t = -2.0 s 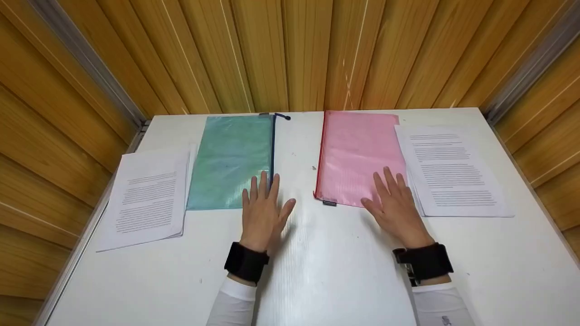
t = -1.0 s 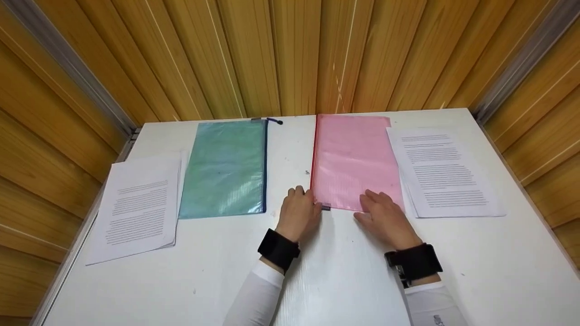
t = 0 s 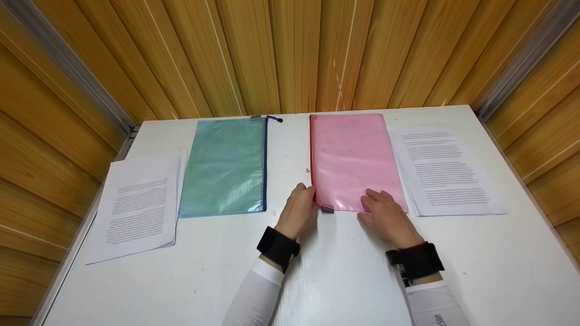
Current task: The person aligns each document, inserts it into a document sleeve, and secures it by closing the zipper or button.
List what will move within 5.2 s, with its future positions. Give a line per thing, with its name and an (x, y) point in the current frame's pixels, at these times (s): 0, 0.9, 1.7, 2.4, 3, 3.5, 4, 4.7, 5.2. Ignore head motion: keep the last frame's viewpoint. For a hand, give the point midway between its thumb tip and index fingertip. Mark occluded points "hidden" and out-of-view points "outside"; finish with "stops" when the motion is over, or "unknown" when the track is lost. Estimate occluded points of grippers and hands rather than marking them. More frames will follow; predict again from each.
pink zipper document sleeve: (353, 161) (353, 164) (351, 171) (335, 175) (329, 190) (326, 193) (316, 201) stops
left hand: (321, 204) (335, 202) (352, 201) (347, 187) (333, 178) (336, 181) (367, 195) (392, 201) (390, 199)
right hand: (366, 210) (355, 212) (353, 202) (367, 196) (392, 192) (380, 199) (372, 197) (367, 204) (370, 202)

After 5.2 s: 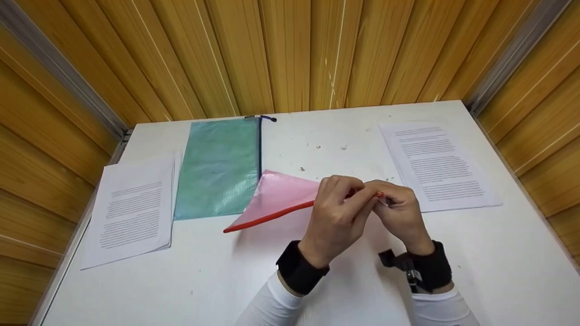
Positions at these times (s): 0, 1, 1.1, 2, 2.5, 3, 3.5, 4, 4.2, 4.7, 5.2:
pink zipper document sleeve: (312, 199) (313, 198) (313, 198) (314, 198) (318, 198) (320, 198) (331, 199) (330, 203) (329, 201) (331, 199) (336, 197)
left hand: (382, 196) (376, 195) (376, 194) (372, 194) (370, 193) (368, 193) (357, 192) (359, 195) (355, 194) (348, 194) (347, 193)
right hand: (364, 199) (369, 197) (371, 196) (373, 196) (376, 194) (379, 192) (406, 178) (408, 178) (405, 179) (409, 179) (416, 175)

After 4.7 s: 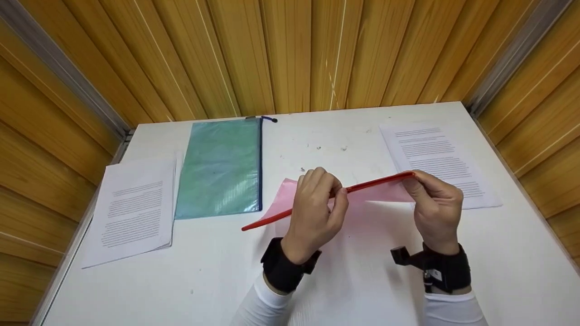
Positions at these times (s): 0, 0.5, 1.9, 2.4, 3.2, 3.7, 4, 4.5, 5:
pink zipper document sleeve: (331, 198) (336, 197) (348, 187) (349, 186) (354, 185) (359, 184) stops
left hand: (347, 194) (346, 193) (324, 184) (318, 182) (304, 176) (296, 174) (292, 174) (279, 172) (274, 171)
right hand: (408, 179) (415, 176) (436, 169) (440, 168) (448, 167) (453, 166) (453, 166) (458, 165) (459, 165)

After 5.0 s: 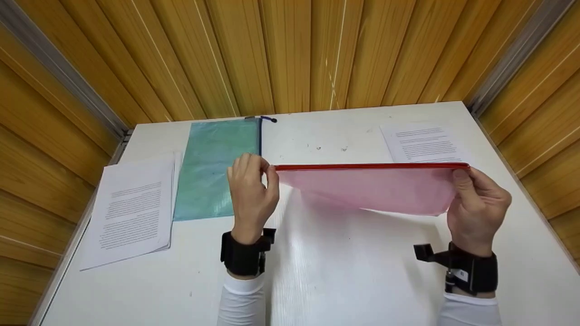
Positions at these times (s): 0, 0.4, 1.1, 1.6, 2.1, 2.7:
left hand: (273, 173) (264, 172) (263, 168) (267, 169) (275, 179) (285, 180)

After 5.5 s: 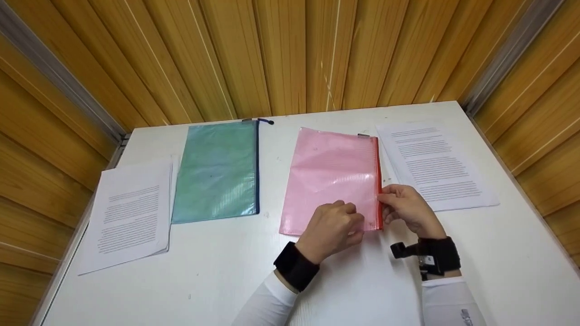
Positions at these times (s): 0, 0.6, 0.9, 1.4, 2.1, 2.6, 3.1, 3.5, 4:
left hand: (361, 230) (343, 227) (339, 225) (339, 224) (348, 216) (386, 211) (408, 208) (415, 201) (408, 192)
right hand: (380, 201) (381, 197) (383, 198) (389, 198) (418, 215) (421, 215) (461, 200) (476, 206) (477, 207)

